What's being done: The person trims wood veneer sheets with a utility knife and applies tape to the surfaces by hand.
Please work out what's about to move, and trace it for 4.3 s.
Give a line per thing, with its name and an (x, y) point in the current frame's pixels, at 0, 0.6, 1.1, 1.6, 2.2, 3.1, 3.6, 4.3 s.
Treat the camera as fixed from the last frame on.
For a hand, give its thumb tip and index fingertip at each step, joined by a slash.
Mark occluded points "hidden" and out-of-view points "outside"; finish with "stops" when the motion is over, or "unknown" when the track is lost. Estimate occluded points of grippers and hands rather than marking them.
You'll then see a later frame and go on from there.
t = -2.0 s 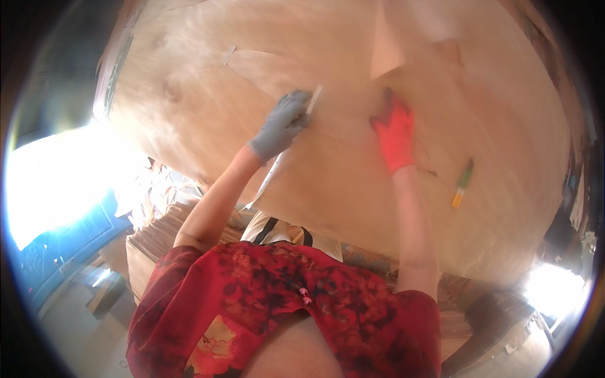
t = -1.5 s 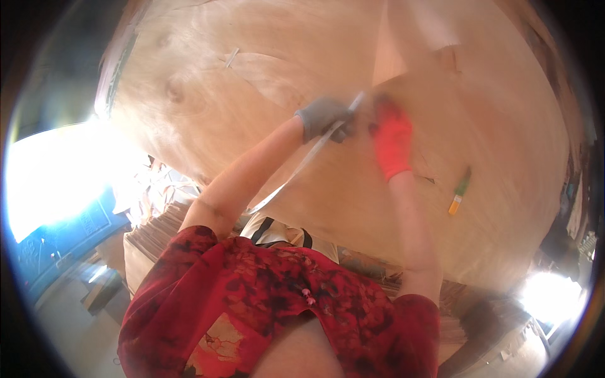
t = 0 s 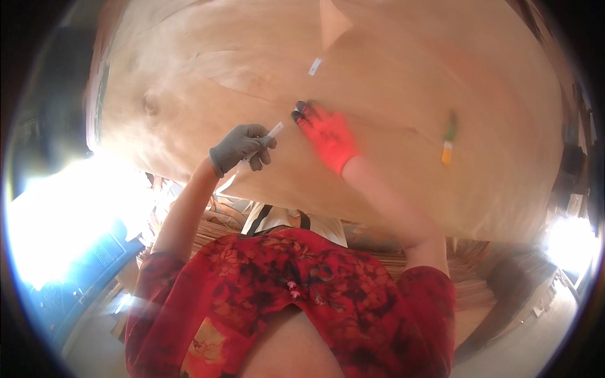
long white perforated tape strip: (253, 151) (273, 145) (246, 140) (251, 129) (220, 136) (394, 131) stops
left hand: (272, 137)/(272, 144) (298, 111)/(302, 120) (252, 83)/(257, 91) (254, 74)/(258, 78) (221, 82)/(224, 91) (383, 136)/(380, 132) (381, 138)/(378, 133) (387, 140)/(385, 135)
right hand: (315, 130)/(299, 114) (306, 105)/(302, 99) (267, 60)/(268, 50) (266, 53)/(265, 41) (265, 71)/(259, 56) (421, 155)/(429, 142) (420, 140)/(430, 124) (402, 130)/(423, 110)

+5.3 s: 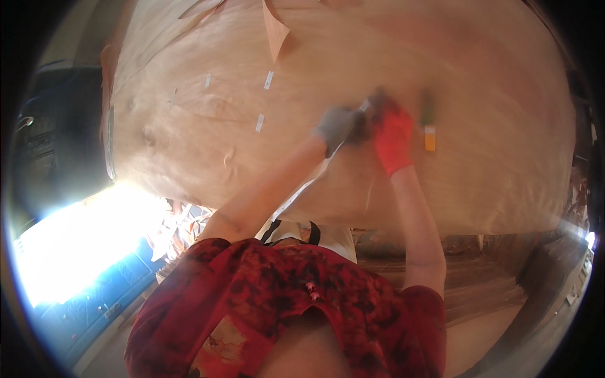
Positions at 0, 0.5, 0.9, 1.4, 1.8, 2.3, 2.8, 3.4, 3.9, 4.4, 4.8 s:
long white perforated tape strip: (320, 173) (320, 171) (299, 179) (301, 176) (303, 177) (229, 203) (230, 164) (215, 179) (182, 165) (185, 160) (179, 160)
left hand: (362, 113)/(363, 120) (348, 132)/(350, 137) (336, 137)/(333, 139) (314, 127)/(317, 133) (315, 137)/(316, 143) (199, 159)/(207, 166) (222, 112)/(228, 116) (212, 139)/(215, 146) (173, 135)/(178, 135) (179, 138)/(181, 136) (176, 139)/(176, 137)
right hand: (377, 120)/(378, 94) (380, 124)/(359, 112) (379, 127)/(361, 118) (359, 132)/(342, 110) (339, 139)/(322, 127) (329, 138)/(318, 121) (246, 126)/(231, 98) (249, 124)/(238, 121) (198, 81)/(190, 68) stops

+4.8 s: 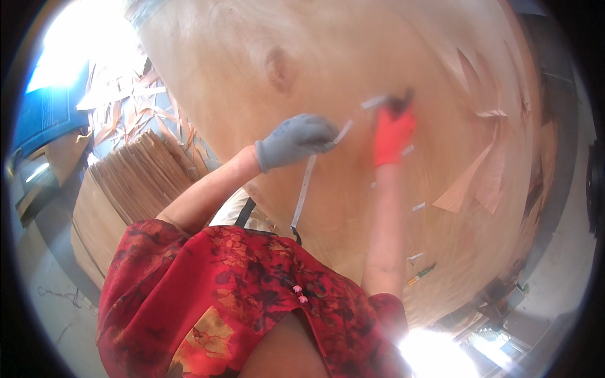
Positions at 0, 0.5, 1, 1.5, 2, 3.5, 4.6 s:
long white perforated tape strip: (308, 173) (304, 190) (303, 192) (304, 193) (303, 193) (284, 333) outside
short white tape piece: (373, 101) (372, 103) (396, 91) (373, 98) (365, 99) (371, 105) (371, 105)
left hand: (327, 144)/(328, 142) (354, 163)/(359, 159) (356, 157)/(366, 147) (356, 156)/(369, 142) (354, 164)/(359, 156) (291, 368)/(294, 365) (348, 374)/(361, 367)
right hand: (383, 108)/(409, 89) (387, 108)/(404, 87) (411, 98)/(434, 84) (367, 106)/(383, 83) (374, 113)/(383, 87) (364, 260)/(373, 253) (418, 271)/(424, 269)

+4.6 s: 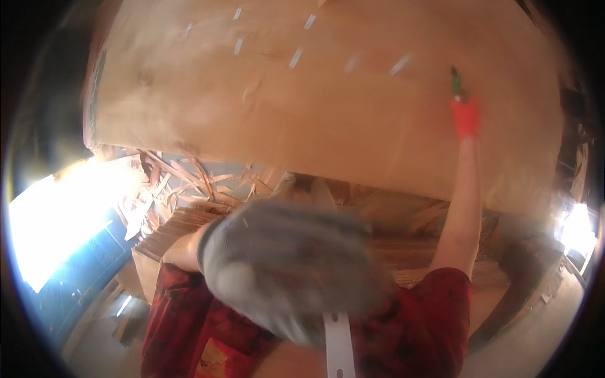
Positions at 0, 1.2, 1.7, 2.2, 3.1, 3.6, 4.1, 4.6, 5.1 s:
long white perforated tape strip: (338, 345) (373, 222) (419, 133) (442, 131) (421, 120) (396, 121) (394, 124) (392, 123) (357, 168)
green and yellow utility knife: (458, 88) (483, 134) (489, 133) stops
left hand: (314, 281)/(349, 247) (267, 92)/(282, 67) (445, 137)/(439, 136) (454, 135)/(450, 137) (425, 122)/(424, 129) (399, 126)/(401, 132) (397, 125)/(399, 130) (396, 124)/(398, 129) (346, 142)/(348, 147)
right hand: (454, 98)/(461, 93) (476, 136)/(487, 127) (478, 130)/(471, 124) (465, 112)/(462, 108) (443, 102)/(447, 95) (416, 91)/(415, 82) (413, 91)/(413, 78) (416, 113)/(407, 94) (409, 118)/(400, 99)

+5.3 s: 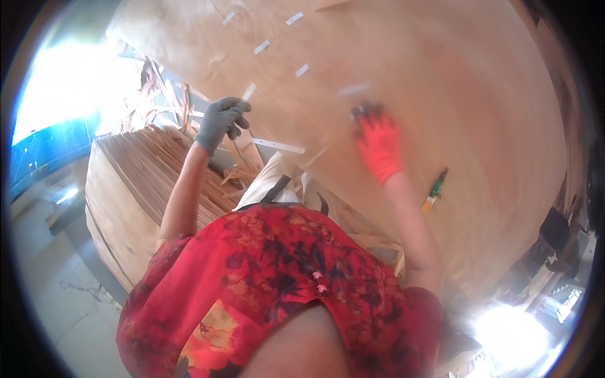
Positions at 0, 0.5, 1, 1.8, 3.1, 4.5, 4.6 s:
long white perforated tape strip: (260, 142) (336, 147) (325, 141) hidden (158, 145) (111, 73) (111, 70)
green and yellow utility knife: (435, 190) (435, 190) (435, 190) (435, 190) (443, 200) (112, 62) (112, 59)
left hand: (249, 106)/(254, 110) (355, 104)/(355, 112) (336, 113)/(331, 116) (150, 117)/(155, 106) (147, 136)/(141, 114) (110, 60)/(114, 67) (111, 58)/(114, 66)
right hand: (360, 135)/(360, 112) (375, 129)/(386, 109) (355, 126)/(354, 110) (326, 119)/(323, 95) (442, 194)/(446, 197) (116, 66)/(120, 62) (116, 65)/(121, 61)

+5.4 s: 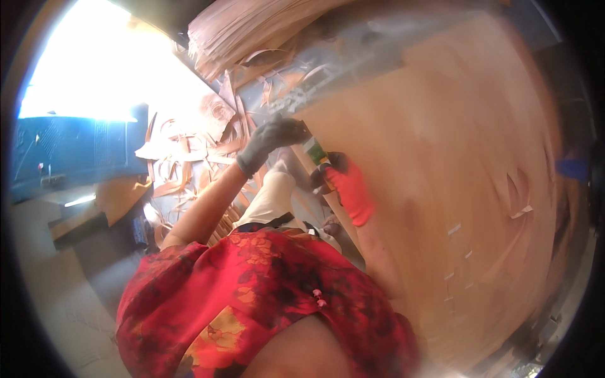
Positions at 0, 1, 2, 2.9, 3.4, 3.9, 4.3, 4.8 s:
long white perforated tape strip: (304, 144) (307, 38) hidden hidden hidden hidden hidden hidden
green and yellow utility knife: (318, 155) (368, 66) (377, 72) stops
large wood veneer sheet: (458, 203) (458, 203) (477, 155) (443, 201) (447, 175) (450, 170) (448, 155) (450, 161)
left hand: (288, 129)/(302, 123) (299, 42)/(303, 38) (446, 59)/(461, 52) (480, 38)/(487, 39) (508, 38)/(512, 34) (506, 19)/(509, 19) (491, 15)/(492, 17) (468, 23)/(470, 22)
right hand: (327, 164)/(323, 157) (357, 70)/(374, 67) (316, 177)/(314, 199) (273, 172)/(273, 167) (231, 215)/(236, 209) (221, 235)/(228, 239) (228, 205)/(228, 203) (252, 194)/(255, 208)

